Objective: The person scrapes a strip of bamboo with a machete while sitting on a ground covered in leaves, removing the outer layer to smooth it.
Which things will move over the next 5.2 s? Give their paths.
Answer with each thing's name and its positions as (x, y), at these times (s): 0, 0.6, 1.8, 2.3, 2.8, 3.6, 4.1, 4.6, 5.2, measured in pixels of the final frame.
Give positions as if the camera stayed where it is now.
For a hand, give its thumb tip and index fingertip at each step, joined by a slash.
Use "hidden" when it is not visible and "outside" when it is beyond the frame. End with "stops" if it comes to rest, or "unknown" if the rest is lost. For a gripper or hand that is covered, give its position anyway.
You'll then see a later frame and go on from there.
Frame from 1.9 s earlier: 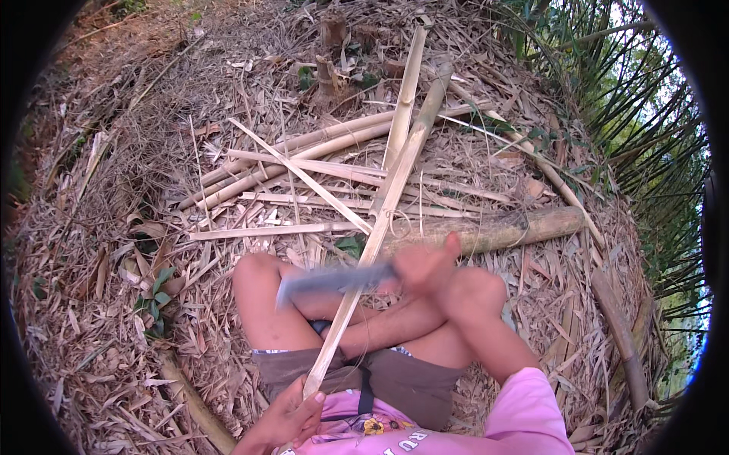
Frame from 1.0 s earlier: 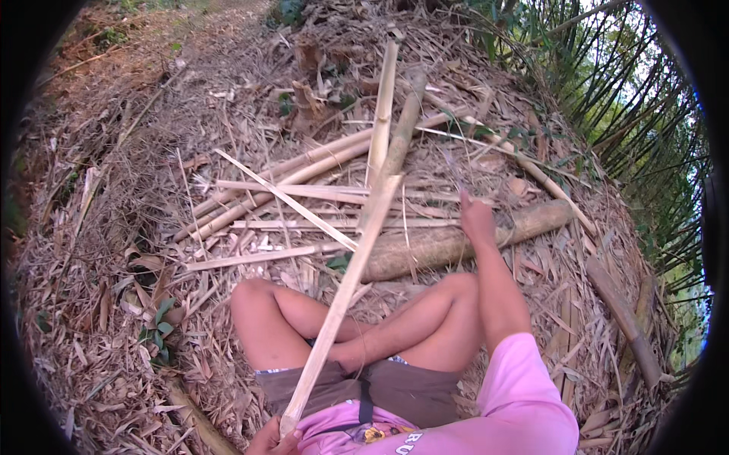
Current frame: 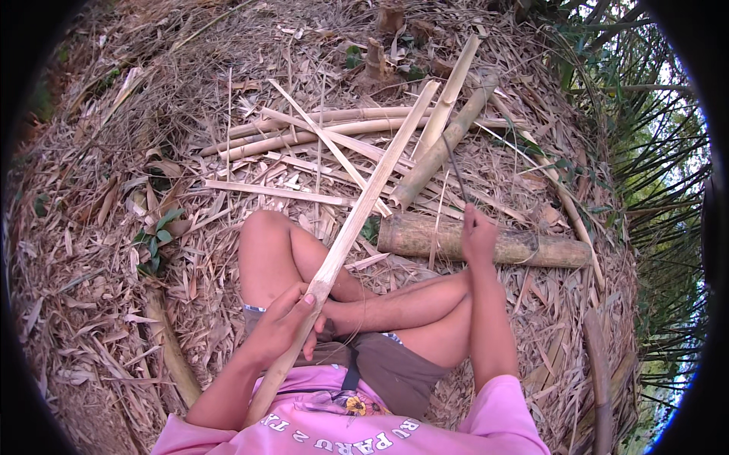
machete with red handle: (461, 188) (321, 286) (338, 268) (354, 253) (396, 248) (396, 232) (422, 212) (378, 232) (428, 228)
long flat bamboo strip: (346, 239) (352, 239) (338, 241) (366, 247) (348, 261) (371, 268) (338, 270) (363, 252) (381, 250)
left hand: (312, 294)/(324, 304) (327, 295)/(324, 318) (323, 276)/(331, 290) (345, 290)/(352, 302) (304, 323)/(310, 338) (335, 323)/(339, 335) (271, 354)/(273, 368) (312, 328)/(316, 339) (290, 348)/(292, 361)
right hand: (461, 207)/(465, 222) (331, 303)/(370, 285) (349, 281)/(381, 277) (366, 271)/(402, 248) (405, 256)/(435, 253) (407, 243)/(436, 231) (430, 229)/(450, 237) (402, 229)/(427, 231) (453, 218)/(462, 225)

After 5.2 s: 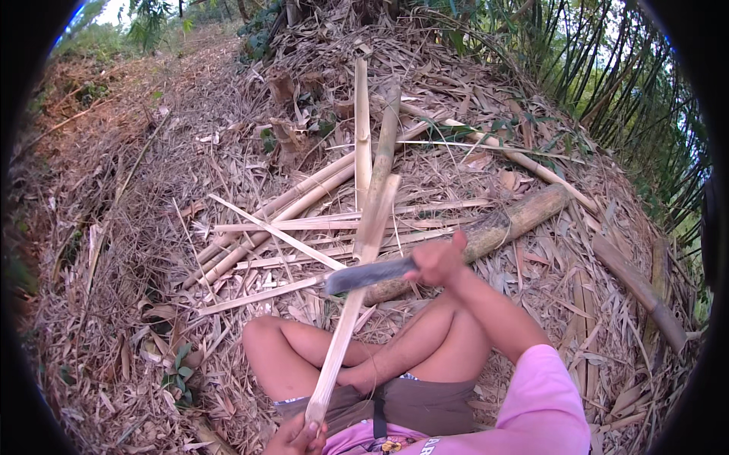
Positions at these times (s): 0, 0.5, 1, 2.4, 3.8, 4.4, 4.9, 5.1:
machete with red handle: (391, 268) (431, 237) (436, 247) (325, 351) (345, 317) (442, 204) (403, 232) (387, 248)
long flat bamboo strip: (349, 316) (313, 311) (297, 310) (328, 319) (338, 332) (336, 339) (302, 330) (305, 328)
left hand: (313, 425)/(321, 434) (298, 412)/(307, 417) (300, 399)/(312, 403) (320, 380)/(334, 389) (325, 407)/(336, 417) (304, 433)/(311, 442) (298, 380)/(310, 386) (302, 368)/(315, 375)
right hand: (406, 248)/(421, 248) (440, 241)/(461, 258) (451, 268)/(461, 261) (356, 344)/(369, 340) (387, 300)/(391, 297) (441, 226)/(448, 230) (425, 253)/(430, 252) (412, 269)/(418, 266)

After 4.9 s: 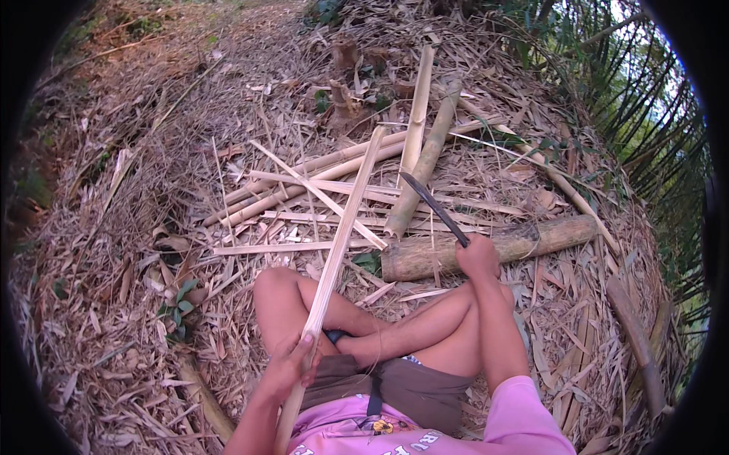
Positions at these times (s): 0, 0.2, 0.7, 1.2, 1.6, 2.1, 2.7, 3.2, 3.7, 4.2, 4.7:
machete with red handle: (444, 217) (426, 229) (368, 260) (395, 237) (375, 241) (414, 217) (434, 211) (413, 215) (360, 291) (319, 333) (371, 281)
long flat bamboo strip: (326, 287) (331, 284) (352, 286) (352, 294) (331, 291) (338, 309) (315, 279) (306, 296) (332, 299) (348, 292) (337, 300)
left hand: (308, 337)/(317, 345) (317, 325)/(327, 335) (326, 360)/(333, 373) (311, 378)/(317, 391) (297, 384)/(301, 396) (293, 397)/(292, 414) (290, 338)/(307, 336) (290, 329)/(306, 323) (312, 324)/(339, 327) (337, 337)/(344, 349) (320, 337)/(329, 351)
right hand: (459, 243)/(464, 244) (445, 255)/(450, 254) (407, 265)/(410, 264) (417, 256)/(422, 254) (406, 256)/(407, 254) (433, 236)/(437, 238) (435, 235)/(439, 242) (426, 241)/(432, 244) (386, 305)/(390, 296) (351, 328)/(365, 324) (400, 284)/(402, 279)

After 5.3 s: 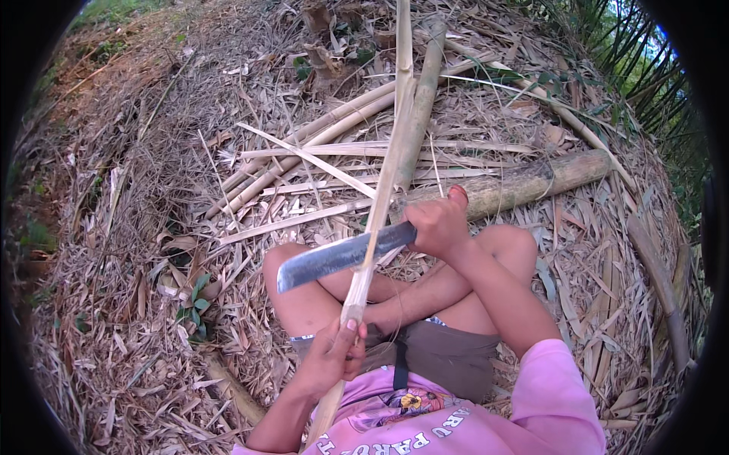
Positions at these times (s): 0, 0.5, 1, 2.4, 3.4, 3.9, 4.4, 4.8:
machete with red handle: (370, 245) (416, 193) (323, 278) (346, 262) (373, 225) (371, 210) (394, 192) (354, 258)
long flat bamboo strip: (366, 267) (348, 252) (350, 240) (363, 239) (358, 259) (352, 251) (357, 256) (356, 245)
left hand: (352, 324)/(364, 339) (330, 319)/(346, 333) (342, 285)/(357, 295) (350, 308)/(365, 322) (347, 323)/(356, 336) (341, 333)/(349, 346) (332, 354)/(343, 367) (330, 351)/(340, 367)
right hand: (414, 219)/(422, 216) (447, 212)/(452, 208) (358, 289)/(374, 272) (391, 264)/(400, 256) (405, 235)/(418, 230) (409, 232)/(416, 226) (431, 210)/(438, 208) (395, 239)/(402, 233)

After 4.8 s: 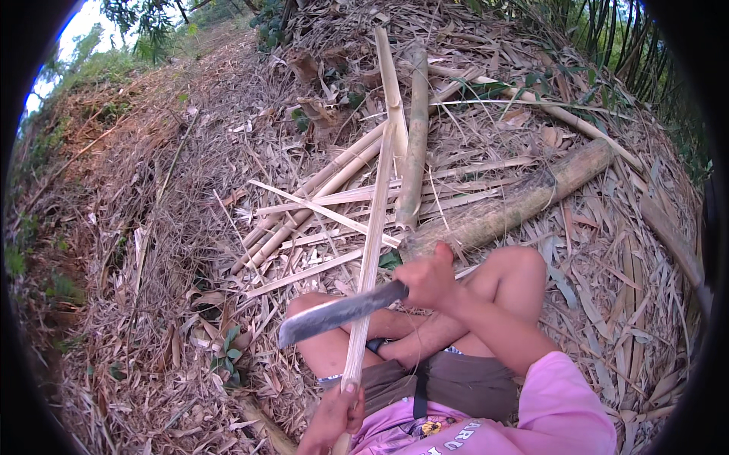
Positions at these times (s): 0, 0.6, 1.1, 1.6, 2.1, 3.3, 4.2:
machete with red handle: (367, 301) (429, 194) (453, 197) (442, 208) (462, 192) (351, 346) (387, 247)
long flat bamboo strip: (366, 290) (373, 293) (389, 312) (387, 325) (402, 319) (348, 302) (363, 297)
left hand: (350, 388)/(361, 401) (341, 397)/(352, 409) (351, 399)/(359, 413) (369, 406)/(370, 400) (364, 409)/(372, 402) (337, 345)/(358, 349) (343, 373)/(363, 386)
right hand: (403, 279)/(409, 272) (413, 220)/(408, 215) (424, 210)/(430, 216) (421, 220)/(426, 223) (442, 199)/(447, 205) (373, 358)/(368, 323) (393, 297)/(418, 284)

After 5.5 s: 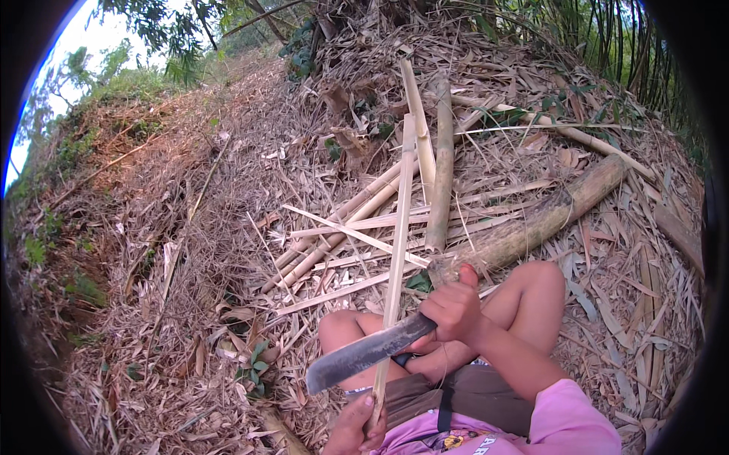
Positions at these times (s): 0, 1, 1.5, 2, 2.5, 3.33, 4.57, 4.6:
machete with red handle: (396, 338) (377, 292) (388, 349) (395, 277) (414, 122) (423, 179) (372, 361) (375, 359)
long flat bamboo strip: (394, 287) (378, 283) (388, 269) (399, 266) (407, 266) (356, 282) (359, 296) (360, 295)
left hand: (365, 399)/(381, 410) (352, 358)/(381, 360) (378, 353)/(393, 371) (381, 370)/(396, 389) (385, 366)/(398, 379) (352, 355)/(371, 368) (364, 368)/(375, 380) (364, 367)/(376, 380)
right hand: (406, 339)/(433, 313) (375, 328)/(383, 330) (400, 355)/(431, 323) (408, 264)/(452, 241) (424, 156)/(463, 163) (443, 197)/(457, 213) (373, 375)/(409, 342) (375, 374)/(411, 341)

